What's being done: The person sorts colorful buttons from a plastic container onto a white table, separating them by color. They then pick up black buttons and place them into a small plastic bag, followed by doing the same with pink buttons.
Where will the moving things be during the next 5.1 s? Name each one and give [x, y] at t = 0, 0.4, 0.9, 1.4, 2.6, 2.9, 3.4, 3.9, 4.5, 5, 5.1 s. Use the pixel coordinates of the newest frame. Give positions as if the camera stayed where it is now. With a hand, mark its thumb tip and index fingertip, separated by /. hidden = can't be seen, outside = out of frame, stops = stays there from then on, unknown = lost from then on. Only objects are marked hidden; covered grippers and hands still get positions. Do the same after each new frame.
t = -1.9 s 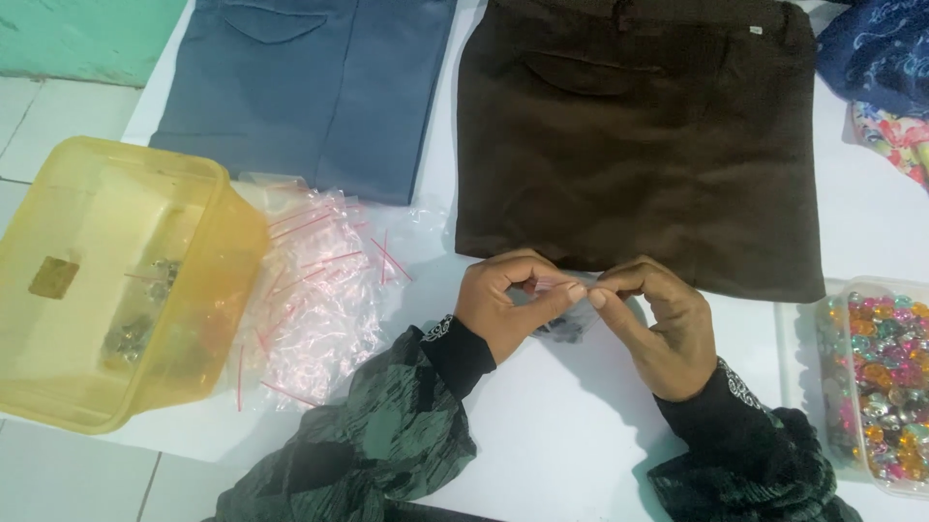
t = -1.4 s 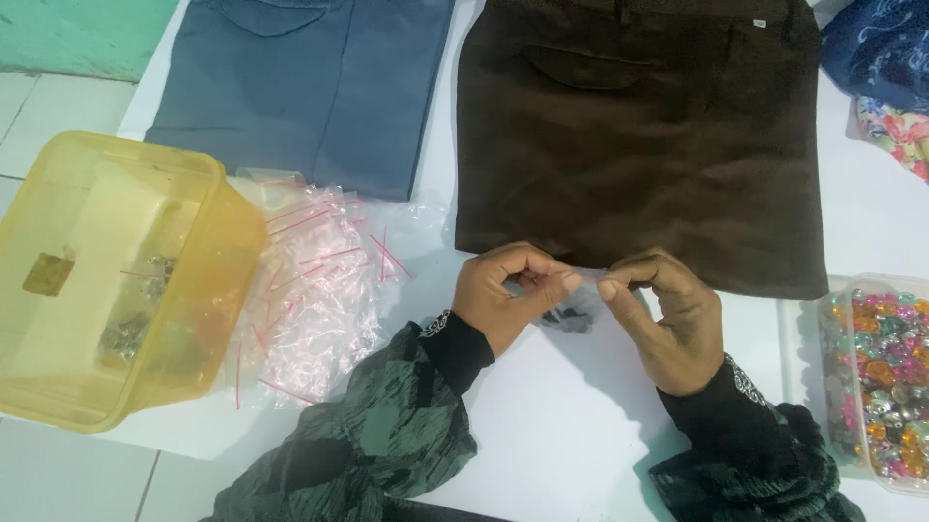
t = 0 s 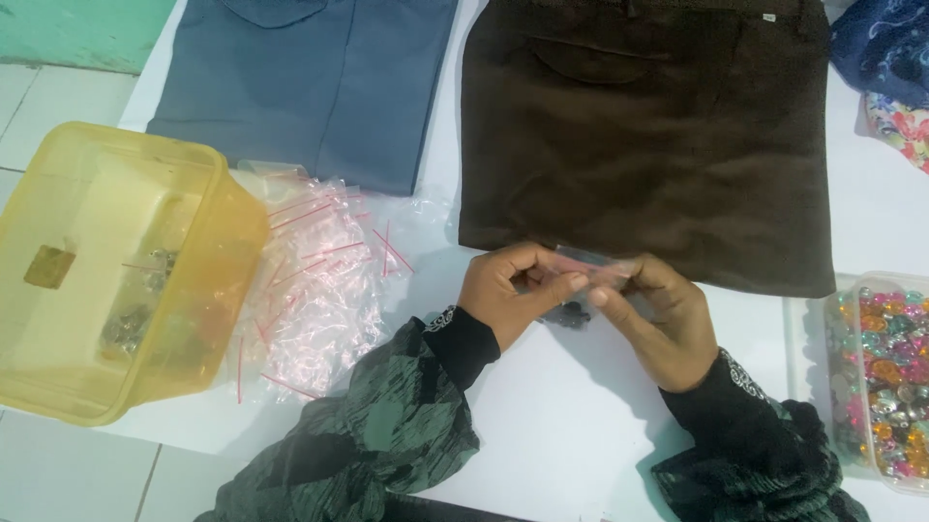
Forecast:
small zip bag of black buttons: [581, 287] [578, 298] [590, 273] [611, 257] [609, 252] [610, 266] [83, 292] [103, 353] hidden hidden hidden
left hand: [586, 283]/[578, 274] [587, 277]/[579, 271] [590, 290]/[584, 273] [590, 306]/[590, 270] [578, 297]/[587, 272] [570, 315]/[584, 279] [14, 336]/outside [50, 320]/[57, 280] [150, 301]/[153, 291] [191, 310]/[191, 256] [397, 342]/[421, 311]
right hand: [588, 290]/[594, 284] [603, 280]/[598, 284] [602, 276]/[601, 272] [623, 259]/[615, 260] [599, 279]/[598, 273] [616, 272]/[615, 283] [110, 308]/[79, 218] [105, 324]/[41, 290] [197, 331]/[134, 286] [393, 416]/[350, 358] [505, 425]/[480, 360]

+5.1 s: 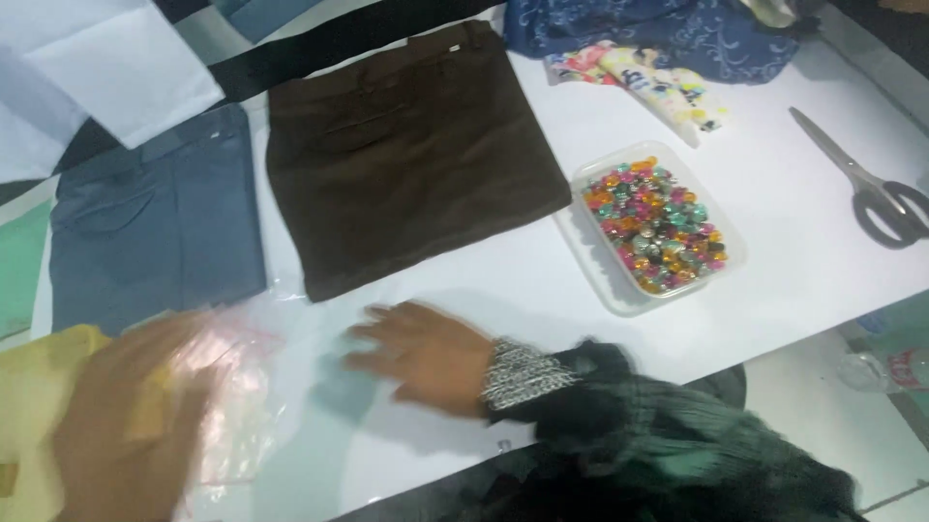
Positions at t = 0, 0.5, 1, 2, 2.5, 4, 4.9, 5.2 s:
first bunch of pink buttons: hidden hidden hidden [691, 197] [656, 203] [419, 291] [438, 289] [438, 289]
left hand: [209, 359]/[245, 341] [640, 259]/[650, 253] [647, 221]/[659, 212] [661, 230]/[667, 213] [597, 199]/[608, 177] [432, 303]/[417, 245] [605, 229]/[620, 204] [608, 218]/[622, 205]
right hand: [401, 402]/[340, 361] [648, 233]/[629, 220] [693, 191]/[677, 178] [704, 194]/[683, 181] [667, 212]/[650, 192] [435, 293]/[420, 284] [643, 208]/[634, 189] [652, 207]/[643, 200]

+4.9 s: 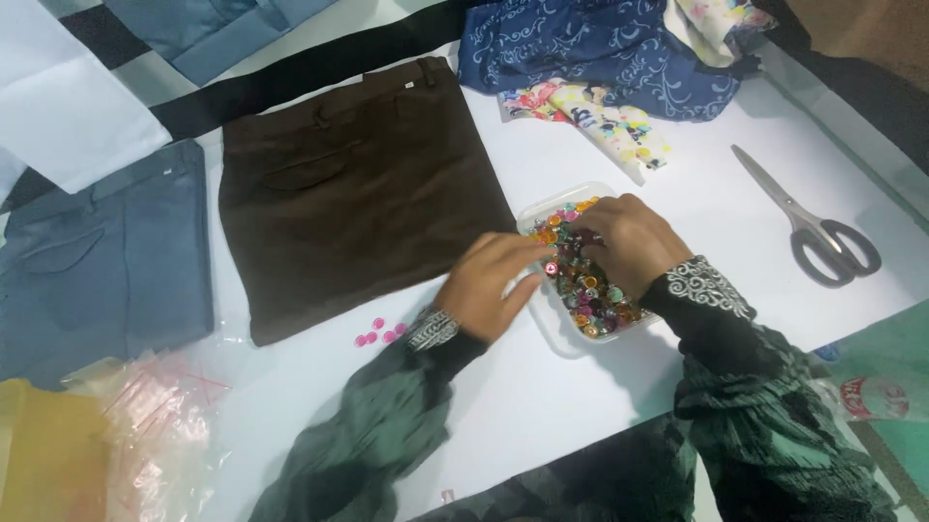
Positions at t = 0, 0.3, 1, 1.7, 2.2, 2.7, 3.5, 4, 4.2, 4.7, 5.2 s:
second bunch of pink buttons: hidden hidden hidden hidden hidden [647, 244] [641, 238] [597, 299] [592, 297] [629, 273] [634, 270]
left hand: [538, 276]/[551, 251] [557, 255]/[571, 241] [596, 296]/[599, 291] [587, 258]/[599, 248] [609, 323]/[624, 322] [616, 303]/[625, 299] [596, 244]/[607, 237] [576, 283]/[569, 275] [570, 273]/[564, 274] [573, 258]/[592, 254] [587, 293]/[573, 288]
right hand: [585, 249]/[576, 229] [594, 247]/[586, 240] [625, 237]/[612, 225] [608, 280]/[600, 273] [646, 269]/[627, 256] [658, 255]/[637, 237] [650, 238]/[627, 221] [597, 307]/[594, 295] [594, 305]/[595, 297] [627, 276]/[628, 265] [602, 313]/[599, 304]

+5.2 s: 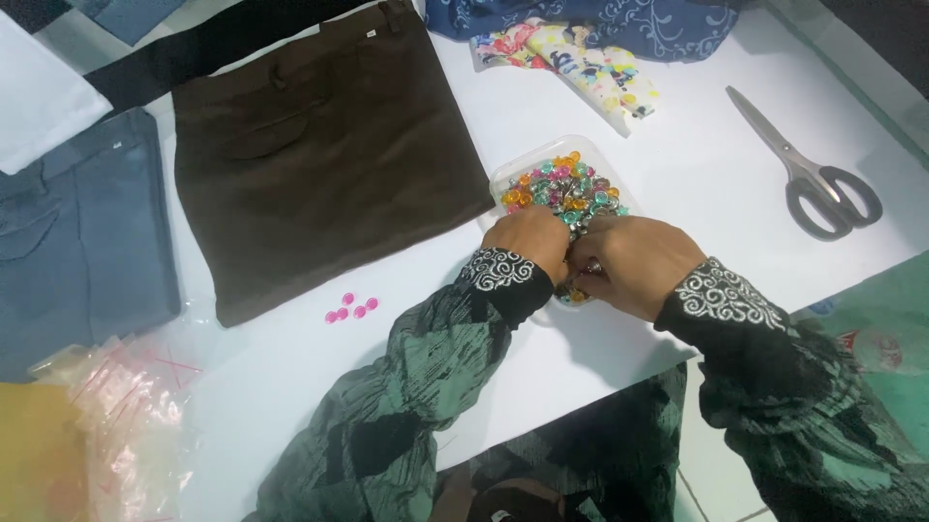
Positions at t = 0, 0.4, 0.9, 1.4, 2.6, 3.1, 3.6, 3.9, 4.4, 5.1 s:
first bunch of pink buttons: [351, 309] [351, 309] [351, 309] [351, 309] [351, 309] [353, 312] [335, 319] [348, 318] [338, 321] [338, 321]
second bunch of pink buttons: [608, 234] [612, 231] [616, 228] [575, 251] [581, 211] [380, 302] [357, 307] [350, 307] [360, 303] [345, 307]
left hand: [564, 259]/[549, 254] [575, 253]/[547, 256] [574, 277]/[556, 273] [543, 202]/[557, 197] [533, 229]/[526, 228] [342, 312]/[338, 308] [355, 355]/[333, 287] [364, 353]/[348, 288] [358, 348]/[337, 283] [358, 348]/[335, 280]
right hand: [578, 280]/[575, 271] [629, 216]/[617, 214] [621, 204]/[605, 217] [577, 245]/[579, 235] [580, 209]/[572, 220] [383, 302]/[376, 295] [370, 314]/[348, 288] [366, 319]/[340, 299] [373, 309]/[351, 291] [352, 314]/[337, 295]

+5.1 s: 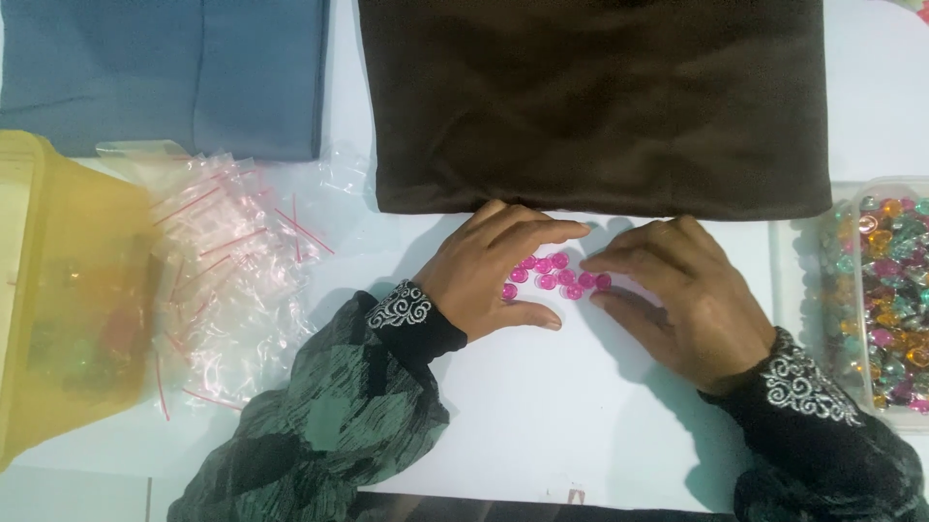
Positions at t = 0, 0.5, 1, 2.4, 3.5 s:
second bunch of pink buttons: [589, 281] [607, 278] [597, 282] [607, 271] hidden
left hand: [558, 327]/[580, 234] [558, 328]/[580, 232] [556, 332]/[578, 229] [527, 319]/[542, 264] outside
right hand: [593, 294]/[587, 262] [597, 288]/[591, 263] [578, 285]/[578, 268] [580, 328]/[587, 234] outside

